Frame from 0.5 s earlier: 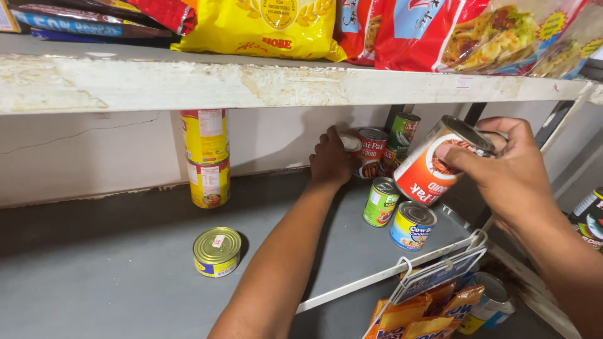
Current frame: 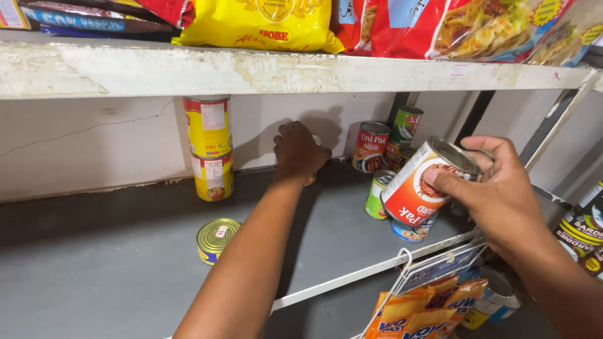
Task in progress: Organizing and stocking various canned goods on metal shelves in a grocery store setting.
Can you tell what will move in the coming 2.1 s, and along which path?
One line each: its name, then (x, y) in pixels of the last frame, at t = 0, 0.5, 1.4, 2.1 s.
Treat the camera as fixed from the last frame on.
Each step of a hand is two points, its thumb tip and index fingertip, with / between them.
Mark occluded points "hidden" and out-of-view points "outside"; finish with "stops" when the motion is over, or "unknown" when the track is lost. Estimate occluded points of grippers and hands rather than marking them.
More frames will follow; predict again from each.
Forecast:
orange-and-white Uni Pak squid can: (429, 183) (438, 190) (504, 257) hidden
red Uni Pak squid can with pull tab: (371, 147) (371, 147) (379, 183) outside
left hand: (328, 151)/(301, 124) (382, 148)/(374, 124) (394, 191)/(360, 167) outside
right hand: (435, 171)/(466, 141) (443, 185)/(469, 155) (516, 259)/(547, 207) unknown

